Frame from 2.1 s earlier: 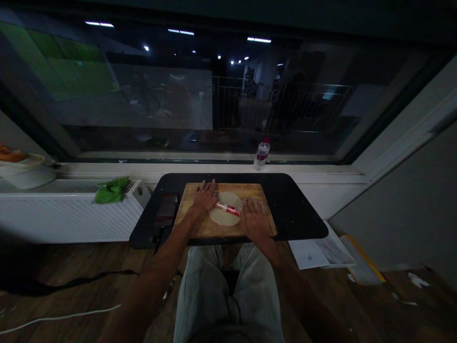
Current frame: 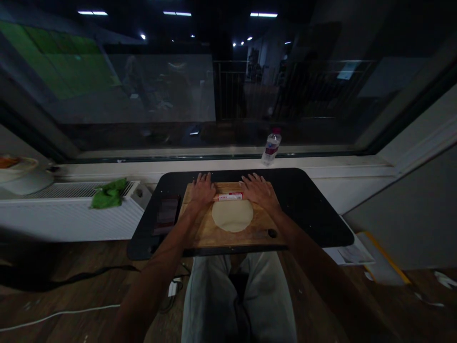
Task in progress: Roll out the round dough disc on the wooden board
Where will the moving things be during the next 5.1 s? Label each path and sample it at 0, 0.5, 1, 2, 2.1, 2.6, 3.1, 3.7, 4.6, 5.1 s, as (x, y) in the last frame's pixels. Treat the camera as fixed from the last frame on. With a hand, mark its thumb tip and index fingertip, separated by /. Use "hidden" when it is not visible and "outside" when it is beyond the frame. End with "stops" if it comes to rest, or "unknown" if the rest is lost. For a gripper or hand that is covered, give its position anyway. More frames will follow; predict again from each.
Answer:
wooden rolling pin with red label: (230, 197) (231, 209) (231, 223) (231, 210) (233, 213) (238, 223) (241, 226) (238, 221) (235, 226) (234, 219)
left hand: (211, 185)/(209, 174) (214, 203)/(213, 193) (214, 220)/(215, 207) (218, 209)/(214, 197) (221, 215)/(215, 202) (228, 238)/(227, 220) (230, 230)/(230, 217) (226, 225)/(230, 216) (222, 230)/(226, 223) (220, 215)/(223, 205)
right hand: (243, 185)/(244, 179) (246, 204)/(249, 193) (250, 227)/(250, 211) (241, 197)/(243, 186) (244, 200)/(245, 190) (251, 211)/(254, 198) (258, 229)/(261, 213) (256, 223)/(250, 215) (252, 228)/(246, 221) (252, 217)/(245, 212)

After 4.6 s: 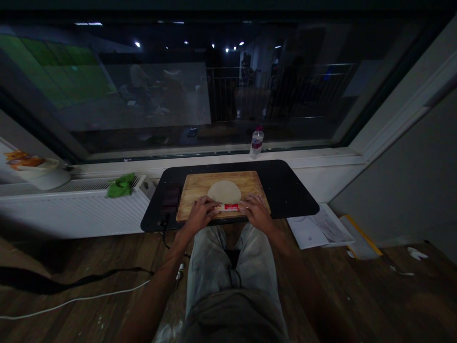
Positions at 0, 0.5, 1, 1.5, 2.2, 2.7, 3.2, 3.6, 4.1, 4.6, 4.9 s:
wooden rolling pin with red label: (227, 207) (227, 202) (228, 197) (237, 182) (243, 184) (240, 183) (229, 194) (229, 192) (230, 197) (230, 206) (230, 206)
left hand: (216, 210)/(220, 205) (215, 198)/(218, 191) (215, 190)/(207, 180) (240, 201)/(224, 186) (224, 189)/(216, 182) (226, 188)/(229, 187) (215, 186)/(218, 185) (216, 181)/(219, 176) (217, 190)/(216, 181) (215, 206)/(214, 193) (216, 206)/(214, 193)
right hand: (241, 207)/(237, 202) (241, 199)/(236, 196) (240, 200)/(240, 196) (249, 193)/(251, 191) (255, 196)/(256, 194) (253, 194)/(254, 190) (241, 191)/(241, 190) (244, 180)/(243, 172) (244, 189)/(244, 182) (245, 207)/(247, 193) (245, 208)/(247, 193)

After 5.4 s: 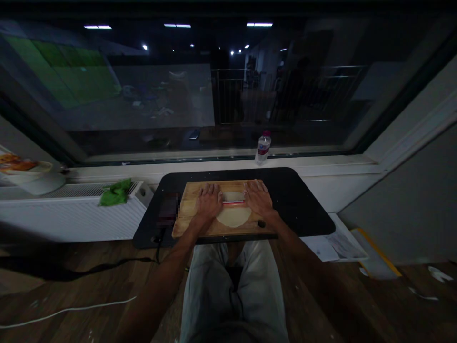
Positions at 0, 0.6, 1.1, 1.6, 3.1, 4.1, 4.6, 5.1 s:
wooden rolling pin with red label: (233, 203) (237, 209) (242, 214) (240, 207) (245, 215) (241, 210) (236, 209) (236, 193)
left hand: (219, 192)/(217, 185) (225, 210)/(218, 200) (237, 226)/(227, 208) (228, 211)/(221, 199) (240, 229)/(234, 211) (230, 206)/(227, 197) (225, 195)/(225, 189) (211, 190)/(213, 185)
right hand: (245, 191)/(244, 183) (247, 194)/(248, 181) (256, 198)/(256, 189) (247, 192)/(246, 181) (256, 200)/(253, 191) (253, 199)/(252, 191) (248, 211)/(246, 202) (250, 201)/(250, 194)

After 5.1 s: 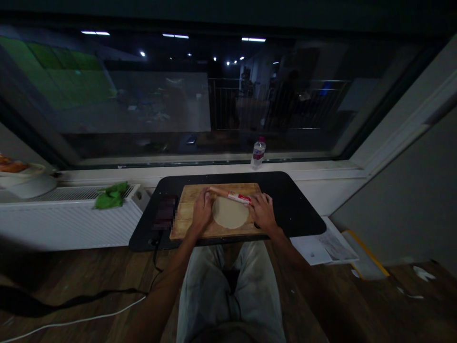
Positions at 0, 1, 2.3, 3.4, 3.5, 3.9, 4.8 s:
wooden rolling pin with red label: (233, 196) (241, 190) (240, 191) (228, 203) (228, 202) (228, 209) (227, 216)
left hand: (209, 193)/(211, 188) (229, 222)/(236, 204) (227, 208)/(218, 192) (211, 192)/(214, 183) (212, 192)/(214, 184) (213, 199)/(215, 189) (212, 208)/(213, 198)
right hand: (247, 204)/(246, 197) (251, 200)/(253, 193) (250, 199)/(252, 194) (244, 194)/(241, 186) (244, 194)/(241, 185) (244, 204)/(244, 193) (243, 216)/(243, 204)

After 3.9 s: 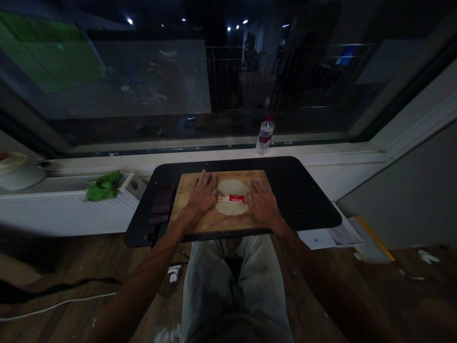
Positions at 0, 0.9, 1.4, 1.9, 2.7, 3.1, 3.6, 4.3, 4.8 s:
wooden rolling pin with red label: (231, 198) (230, 207) (231, 202) (229, 210) (229, 211) (229, 207) (231, 203) (231, 210) (241, 176)
left hand: (214, 188)/(216, 177) (213, 198)/(214, 187) (215, 193)/(216, 183) (213, 205)/(212, 190) (213, 206)/(211, 191) (214, 200)/(213, 188) (216, 195)/(216, 186) (215, 209)/(214, 194) (240, 206)/(234, 191)
right hand: (248, 193)/(248, 181) (247, 207)/(247, 193) (247, 201)/(248, 191) (247, 214)/(247, 198) (246, 215)/(246, 200) (245, 208)/(245, 196) (245, 199)/(245, 189) (248, 215)/(243, 203) (260, 189)/(259, 181)

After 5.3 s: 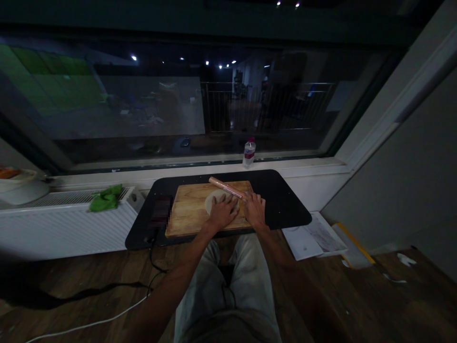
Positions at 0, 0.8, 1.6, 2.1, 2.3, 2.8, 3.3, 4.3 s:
wooden rolling pin with red label: (228, 189) (218, 199) (221, 205) (221, 209) (223, 211) (224, 214) (222, 210) (217, 209)
left hand: (237, 209)/(239, 200) (201, 199)/(202, 197) (206, 197)/(207, 189) (207, 205)/(205, 197) (207, 208)/(204, 199) (209, 213)/(206, 203) (207, 198)/(211, 191) (203, 196)/(206, 187)
right hand: (245, 199)/(244, 193) (237, 204)/(233, 197) (234, 196)/(233, 185) (234, 197)/(232, 188) (235, 200)/(234, 192) (238, 206)/(237, 196) (236, 205)/(238, 196) (230, 204)/(232, 195)

